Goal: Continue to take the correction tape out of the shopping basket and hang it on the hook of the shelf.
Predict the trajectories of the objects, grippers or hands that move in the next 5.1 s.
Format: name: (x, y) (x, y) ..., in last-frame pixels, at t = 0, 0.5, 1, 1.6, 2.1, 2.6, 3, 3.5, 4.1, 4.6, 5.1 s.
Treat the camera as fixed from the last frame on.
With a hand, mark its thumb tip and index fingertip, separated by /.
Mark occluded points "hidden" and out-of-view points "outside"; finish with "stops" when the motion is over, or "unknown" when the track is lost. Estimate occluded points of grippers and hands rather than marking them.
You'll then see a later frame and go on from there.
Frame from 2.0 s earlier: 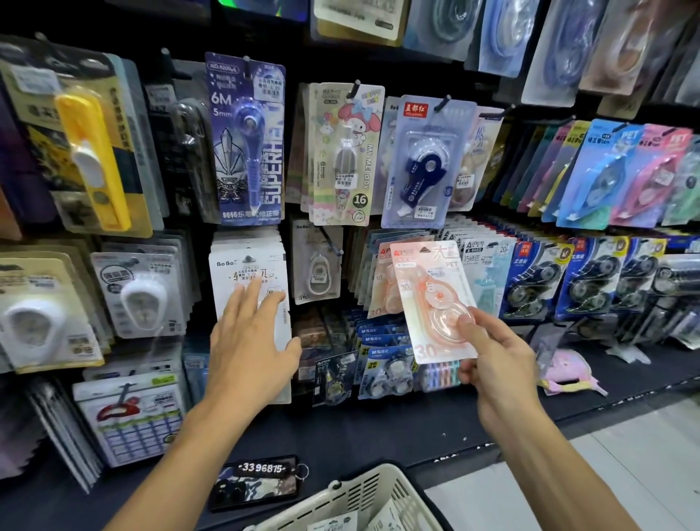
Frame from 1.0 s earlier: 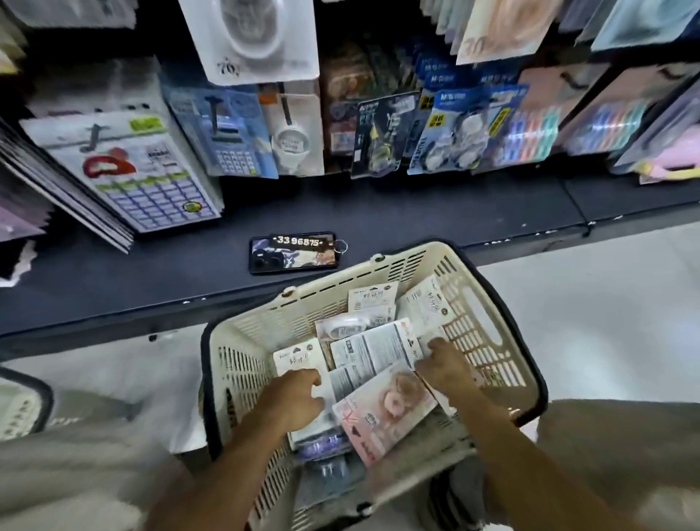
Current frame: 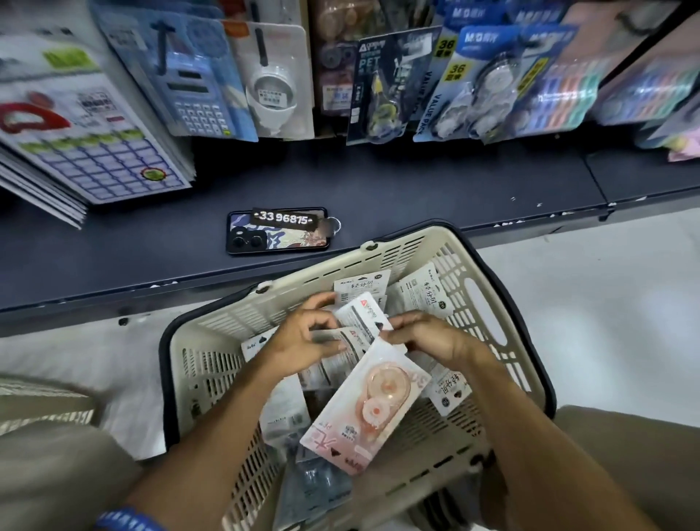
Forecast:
pink correction tape pack: (366, 405) (386, 418) (385, 398) (329, 359) (305, 374) (300, 375) (311, 392) (328, 394) (410, 258) hidden hidden
blue correction tape pack: (314, 488) (314, 488) (314, 488) (314, 488) (315, 488) (382, 499) (430, 487) (448, 491) (621, 21) outside hidden
purple correction tape pack: hidden hidden (321, 344) (300, 406) hidden hidden hidden (276, 417) (483, 172) hidden hidden
left hand: (347, 353)/(339, 348) (382, 317)/(359, 286) (329, 376)/(316, 350) (337, 349)/(336, 352) (325, 369)/(312, 343) (320, 368)/(312, 349) (334, 387)/(328, 366) (347, 381)/(342, 357) (421, 220)/(407, 197) unknown
right hand: (377, 334)/(368, 335) (381, 317)/(383, 306) (408, 398)/(368, 371) (326, 351)/(343, 355) (296, 488)/(315, 458) (346, 489)/(338, 461) (388, 472)/(390, 438) (394, 416)/(420, 403) outside/(627, 56) outside unknown

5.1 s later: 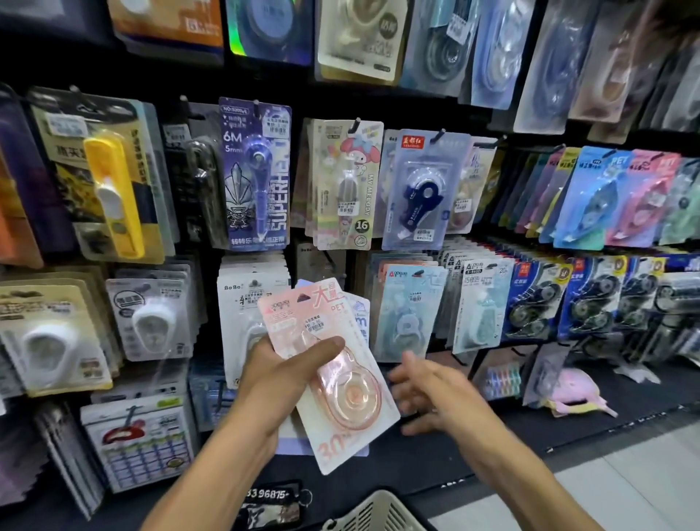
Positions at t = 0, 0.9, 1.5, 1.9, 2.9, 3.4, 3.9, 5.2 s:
pink correction tape pack: (329, 373) (436, 322) (420, 296) (420, 296) hidden hidden hidden hidden
purple correction tape pack: (357, 323) (324, 350) (371, 331) (429, 323) hidden hidden hidden hidden
purple correction tape pack: hidden hidden (319, 347) (321, 328) (424, 321) (388, 296) (380, 304) hidden
left hand: (345, 347)/(333, 330) (335, 349)/(319, 311) (352, 349)/(331, 312) (326, 335)/(315, 308) (294, 346)/(293, 298) (291, 354)/(291, 300) (306, 417)/(307, 367) outside
right hand: (398, 354)/(391, 386) (447, 332)/(447, 336) (391, 341)/(405, 320) (440, 331)/(444, 318) (424, 326)/(434, 293) (388, 316)/(407, 281) (385, 341)/(397, 306) outside

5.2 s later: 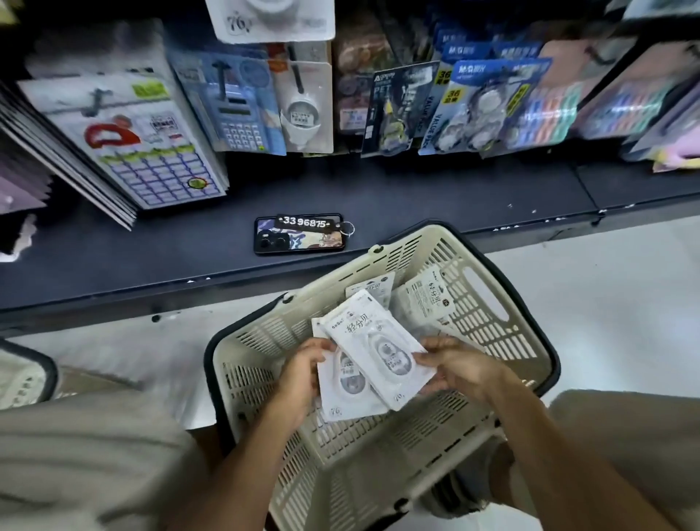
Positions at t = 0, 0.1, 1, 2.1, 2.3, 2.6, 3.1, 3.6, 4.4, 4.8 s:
white correction tape pack: (378, 348) (375, 351) (326, 390) (429, 165) outside outside outside outside outside outside
white correction tape pack: (343, 381) (333, 377) (309, 420) (512, 295) (551, 78) outside outside outside (318, 0) outside
left hand: (333, 356)/(337, 351) (345, 342)/(341, 359) (333, 392)/(323, 379) (517, 168)/(459, 136) outside outside outside outside outside unknown
right hand: (409, 362)/(404, 351) (391, 382)/(383, 363) (382, 372)/(382, 360) (577, 95)/(568, 63) outside outside outside outside outside outside

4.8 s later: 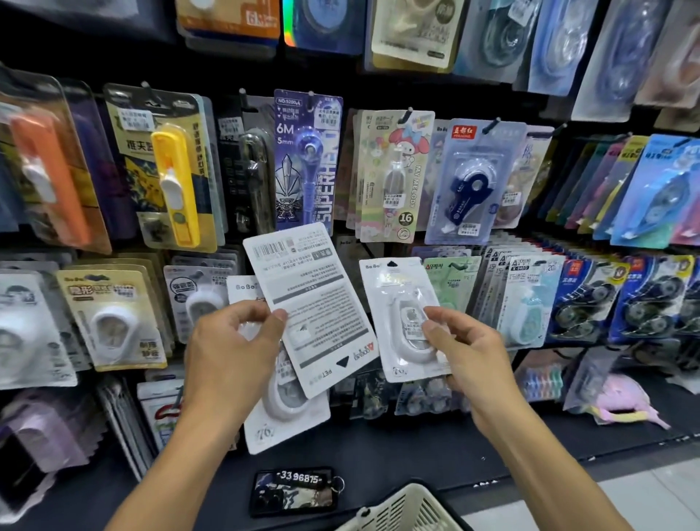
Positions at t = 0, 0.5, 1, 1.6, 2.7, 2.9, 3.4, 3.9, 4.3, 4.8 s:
white correction tape pack: (405, 319) (370, 291) stops
purple correction tape pack: (312, 307) (316, 310) (405, 384) (469, 319) (453, 293) stops
white correction tape pack: (279, 383) (262, 364) (359, 334) (331, 337) (303, 308) (304, 350) stops
left hand: (282, 304)/(278, 317) (297, 313)/(297, 324) (350, 375)/(361, 355) (336, 322)/(325, 300) (333, 378)/(325, 344) (363, 507)/(363, 479) outside outside outside outside
right hand: (424, 319)/(424, 308) (401, 334)/(401, 319) (426, 392)/(412, 343) (488, 332)/(494, 319) (403, 385)/(411, 365) outside/(408, 527) outside outside outside outside

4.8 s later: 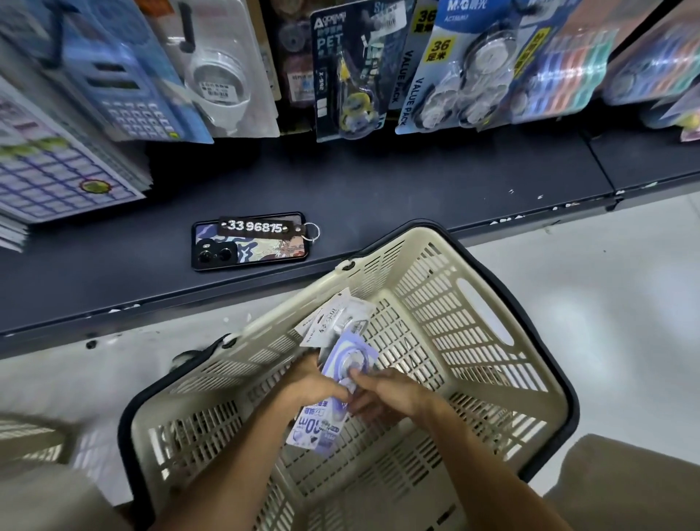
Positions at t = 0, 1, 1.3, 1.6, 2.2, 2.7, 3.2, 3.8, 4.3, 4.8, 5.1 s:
white correction tape pack: (377, 313) (426, 304) hidden hidden hidden hidden hidden hidden hidden hidden hidden
white correction tape pack: (371, 372) (404, 354) hidden hidden hidden hidden hidden hidden hidden hidden hidden
purple correction tape pack: (334, 394) (335, 427) (352, 360) hidden hidden hidden hidden hidden hidden hidden hidden
white correction tape pack: (331, 322) (369, 357) (287, 178) hidden hidden hidden hidden hidden hidden hidden hidden
left hand: (350, 404)/(340, 380) (335, 451)/(345, 387) (388, 397)/(362, 300) unknown
right hand: (341, 375)/(346, 398) (429, 310)/(422, 291) outside/(606, 63) unknown

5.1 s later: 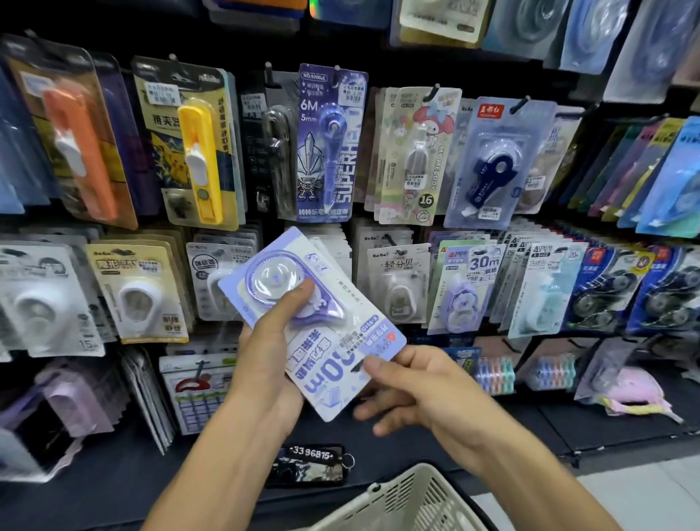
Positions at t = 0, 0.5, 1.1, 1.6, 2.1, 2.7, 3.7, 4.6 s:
purple correction tape pack: (314, 323) (351, 295) (419, 393) (438, 338) (500, 307) (501, 302) (475, 270) (475, 270)
white correction tape pack: hidden (247, 287) (318, 295) (288, 284) (366, 303) (363, 291) (407, 361) (417, 304)
white correction tape pack: (308, 313) (316, 350) (360, 372) (348, 358) (357, 381) (350, 365) (368, 315) (322, 287)
left hand: (320, 289)/(316, 284) (306, 283)/(303, 275) (374, 341)/(362, 327) (340, 318)/(328, 308) (375, 341)/(371, 315) (368, 331)/(369, 300) (373, 361)/(374, 324) (307, 266)/(320, 263)
right hand: (363, 362)/(356, 373) (416, 323)/(407, 323) (442, 301)/(443, 313) (453, 333)/(452, 315) (515, 301)/(525, 292) (515, 295)/(508, 294) (425, 316)/(432, 308) (456, 311)/(460, 327)

